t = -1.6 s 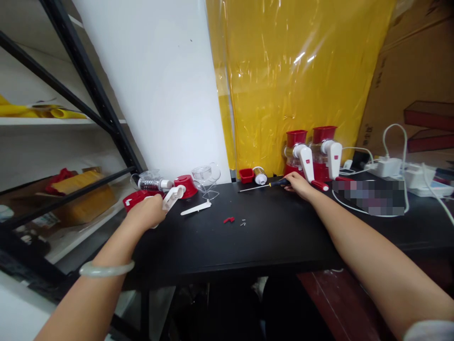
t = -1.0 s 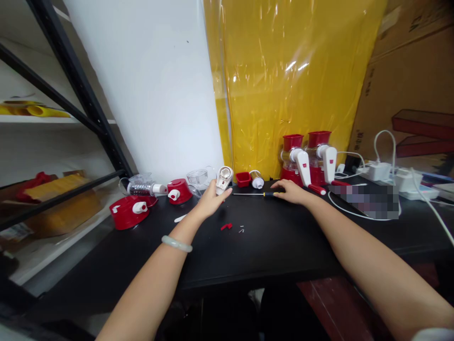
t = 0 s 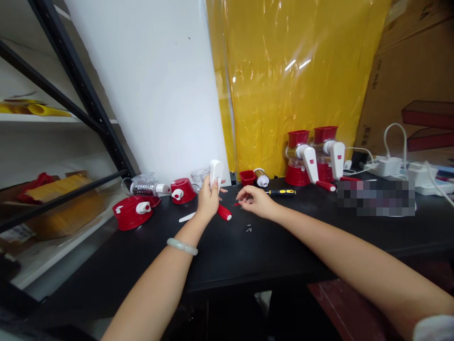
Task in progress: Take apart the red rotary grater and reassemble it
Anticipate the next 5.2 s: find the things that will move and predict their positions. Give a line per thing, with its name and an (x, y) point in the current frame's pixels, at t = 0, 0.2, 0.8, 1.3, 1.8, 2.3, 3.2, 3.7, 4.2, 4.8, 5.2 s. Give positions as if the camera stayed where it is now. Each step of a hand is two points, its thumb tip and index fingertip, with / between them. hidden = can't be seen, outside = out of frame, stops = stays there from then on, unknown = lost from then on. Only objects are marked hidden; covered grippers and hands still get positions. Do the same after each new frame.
white crank handle with red grip: (215, 180) (221, 184) (232, 189) (235, 189) (239, 192) (238, 198) (227, 192) (229, 191) (233, 192) stops
small red plastic latch: (237, 204) (240, 193) (237, 191) (239, 191) (243, 192) (238, 189) (231, 184) (233, 183) stops
left hand: (218, 180)/(218, 176) (223, 181)/(224, 182) (234, 187)/(234, 187) (238, 190)/(239, 189) (240, 192)/(244, 191) (242, 193)/(245, 189) (231, 190)/(231, 188) (233, 189)/(232, 184) (237, 191)/(233, 183) stops
right hand: (240, 204)/(238, 202) (242, 191)/(242, 191) (240, 195)/(239, 191) (239, 196)/(241, 192) (240, 197)/(248, 191) (241, 197)/(242, 177) (246, 193)/(245, 183) (247, 234)/(248, 229) (244, 226)/(245, 225) (242, 223)/(244, 222) (243, 226)/(242, 218)

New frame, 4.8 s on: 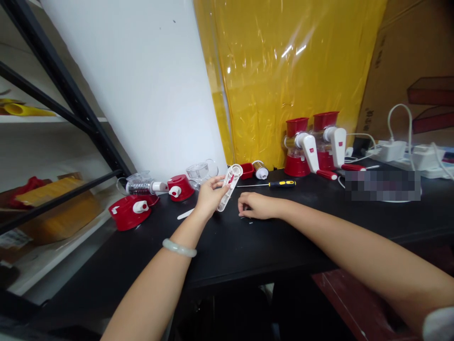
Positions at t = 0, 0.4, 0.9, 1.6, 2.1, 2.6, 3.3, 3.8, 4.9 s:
white crank handle with red grip: (229, 188) (230, 187) (226, 185) (228, 186) (235, 188) (235, 188) (236, 190) stops
small red plastic latch: (231, 180) (231, 180) (226, 176) (229, 177) (239, 181) (238, 182) (240, 181) (241, 180) (241, 184)
small metal spring: (241, 215) (241, 215) (235, 208) (239, 186) (239, 186) (237, 187) hidden hidden hidden
left hand: (233, 185)/(228, 177) (233, 186)/(228, 177) (228, 183)/(222, 174) (231, 184)/(225, 175) (240, 191)/(235, 178) stops
right hand: (241, 217)/(242, 216) (242, 220)/(241, 212) (236, 210)/(234, 209) (241, 188)/(245, 186) (240, 188)/(245, 190) (239, 188)/(245, 191) (238, 190)/(244, 186) (242, 183)/(249, 161) (242, 185)/(240, 168)

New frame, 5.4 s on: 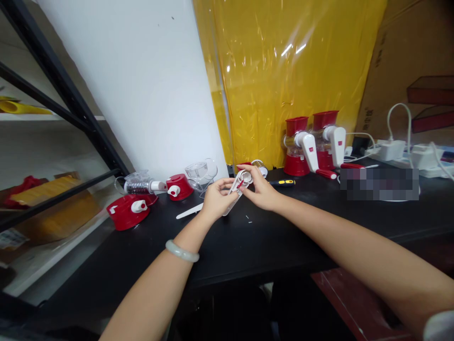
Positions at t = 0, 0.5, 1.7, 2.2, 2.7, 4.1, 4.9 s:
white crank handle with red grip: (236, 191) (235, 191) (236, 191) (236, 193) (194, 172) (228, 186) (231, 186)
small red plastic latch: (239, 186) (240, 186) (241, 185) (240, 186) (191, 161) (227, 176) hidden
flat white handle cover: (190, 211) (190, 211) (190, 211) (190, 211) (190, 211) (237, 192) (236, 190)
left hand: (241, 194)/(237, 181) (241, 192)/(238, 181) (246, 197)/(240, 181) (246, 196)/(242, 187) (199, 163)/(194, 165) (229, 177)/(230, 175) (246, 192)/(234, 180)
right hand: (242, 189)/(238, 168) (243, 189)/(239, 167) (242, 188)/(241, 166) (240, 187)/(240, 166) (227, 198)/(224, 198) (244, 172)/(241, 174) (245, 174)/(239, 176)

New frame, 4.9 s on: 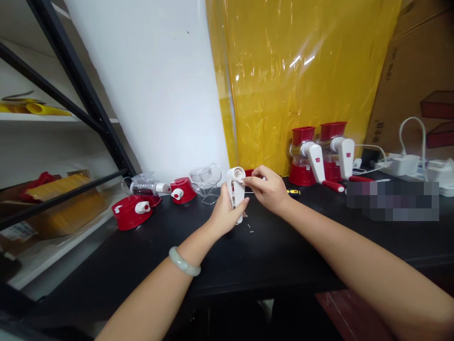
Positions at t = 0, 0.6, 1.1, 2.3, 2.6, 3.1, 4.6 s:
flat white handle cover: (239, 198) (238, 198) (237, 198) (233, 206) (234, 206) (236, 203) (239, 196)
right hand: (248, 182)/(242, 183) (248, 182)/(243, 184) (245, 184)/(242, 184) (241, 187)/(241, 169) (245, 182)/(245, 167) (244, 184)/(243, 183) (244, 182)/(246, 187)

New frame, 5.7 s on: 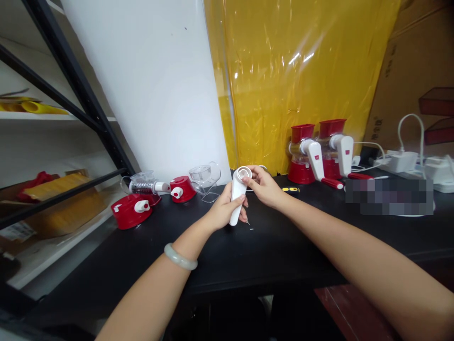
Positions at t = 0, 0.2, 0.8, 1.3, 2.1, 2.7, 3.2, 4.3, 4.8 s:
white crank handle with red grip: (238, 195) (239, 194) (243, 177) (243, 176) (246, 184) (243, 188) (227, 202) (221, 209) (221, 209)
black and yellow screwdriver: (285, 189) (285, 189) (285, 189) (285, 189) (285, 189) (285, 189) (285, 189) (277, 181) (277, 182)
flat white handle cover: (237, 203) (237, 201) (241, 182) (241, 180) (243, 192) (241, 194) (229, 205) hidden hidden
left hand: (248, 196)/(243, 185) (248, 195)/(244, 186) (245, 196)/(246, 195) (245, 194)/(246, 194) (248, 196)/(248, 198) (249, 197)/(245, 198) (234, 207)/(229, 203) (257, 229)/(253, 225) (252, 217)/(250, 215)
right hand: (242, 178)/(242, 172) (241, 177)/(243, 170) (245, 174)/(246, 167) (238, 189)/(241, 177) (238, 182)/(243, 176) (239, 184)/(245, 174) (260, 173)/(261, 175) (282, 186)/(280, 182) (282, 187)/(280, 183)

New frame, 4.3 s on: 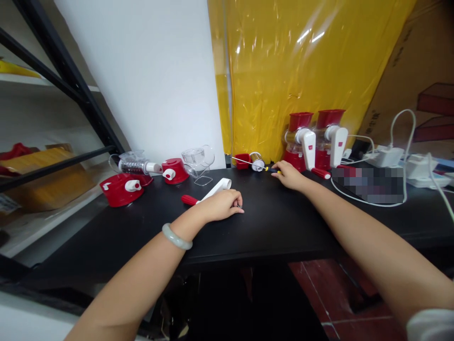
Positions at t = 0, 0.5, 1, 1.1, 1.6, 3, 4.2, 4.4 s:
black and yellow screwdriver: (268, 169) (268, 169) (267, 168) (265, 168) (257, 171) stops
small silver screw: (240, 209) (239, 202) (215, 164) (211, 159) (210, 166) (207, 166) (204, 164) (203, 163)
left hand: (244, 212)/(241, 208) (241, 200)/(239, 199) (214, 164)/(216, 163) (209, 163)/(211, 162) (206, 165)/(206, 163) (210, 165)/(208, 165) (206, 163)/(206, 164) (199, 162)/(204, 163)
right hand: (273, 173)/(271, 170) (273, 174)/(271, 171) (271, 172)/(270, 170) (270, 173)/(268, 170) (263, 176)/(260, 172) stops

